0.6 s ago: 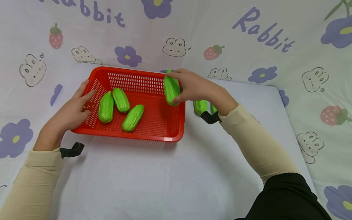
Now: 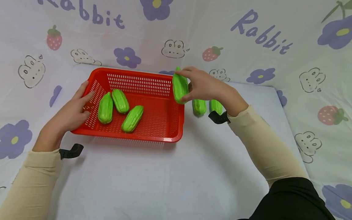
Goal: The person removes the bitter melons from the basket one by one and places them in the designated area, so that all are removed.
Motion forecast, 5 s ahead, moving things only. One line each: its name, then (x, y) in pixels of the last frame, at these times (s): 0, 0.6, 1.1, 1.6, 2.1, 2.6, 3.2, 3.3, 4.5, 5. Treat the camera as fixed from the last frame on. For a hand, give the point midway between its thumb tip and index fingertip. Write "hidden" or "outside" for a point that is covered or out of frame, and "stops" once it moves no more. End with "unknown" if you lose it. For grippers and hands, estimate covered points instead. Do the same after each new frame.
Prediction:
green bitter melon: (180, 87) (189, 83) (193, 84) (199, 83) (207, 82) (215, 83) (227, 92) (228, 94) (229, 102) (228, 104)
right hand: (181, 89) (189, 87) (194, 88) (201, 87) (207, 89) (214, 90) (225, 95) (226, 97) (227, 104) (227, 105)

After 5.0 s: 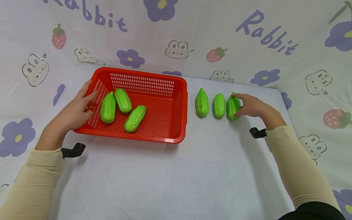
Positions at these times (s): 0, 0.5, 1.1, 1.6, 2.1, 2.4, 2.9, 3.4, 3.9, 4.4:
right hand: (230, 107) (231, 107) (230, 103) (226, 92) (215, 87) (206, 87) (192, 87) (176, 89) (164, 92) (155, 96)

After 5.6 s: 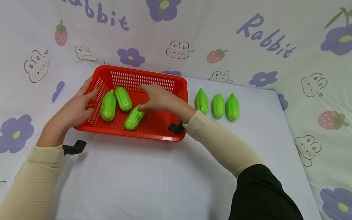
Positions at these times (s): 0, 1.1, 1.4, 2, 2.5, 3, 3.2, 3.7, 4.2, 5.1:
green bitter melon: (134, 118) (135, 118) (138, 117) (140, 113) (140, 114) (139, 113) (139, 112) (142, 106) (148, 104) (159, 103)
right hand: (145, 100) (140, 113) (142, 113) (143, 111) (143, 113) (142, 111) (142, 111) (144, 107) (149, 104) (159, 104)

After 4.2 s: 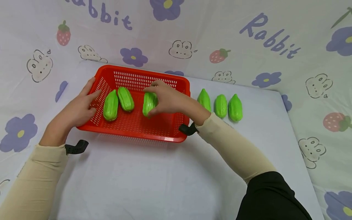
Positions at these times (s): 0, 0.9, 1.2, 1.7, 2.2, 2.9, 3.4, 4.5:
green bitter melon: (150, 104) (161, 103) (167, 104) (174, 106) (179, 109) (192, 111) (201, 114) (207, 131)
right hand: (151, 104) (161, 104) (166, 105) (172, 108) (177, 111) (189, 113) (198, 115) (203, 129)

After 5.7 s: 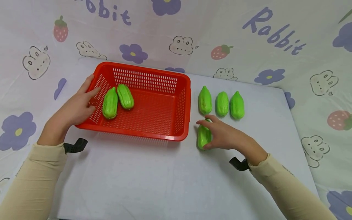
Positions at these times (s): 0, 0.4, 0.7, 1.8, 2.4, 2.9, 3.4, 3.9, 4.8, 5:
green bitter melon: (204, 136) (203, 137) (202, 137) (197, 143) stops
right hand: (201, 133) (202, 133) (201, 133) (203, 110) (191, 99) (179, 92) (170, 90) (163, 89) (145, 89) (144, 89)

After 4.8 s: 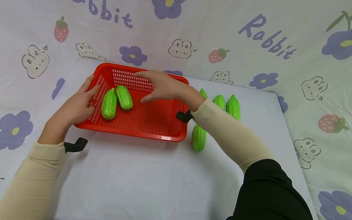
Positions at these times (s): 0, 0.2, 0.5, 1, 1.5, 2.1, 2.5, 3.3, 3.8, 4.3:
right hand: (145, 90) (143, 90) (141, 92) (136, 95) (133, 96) (131, 96) (129, 98) (129, 102) stops

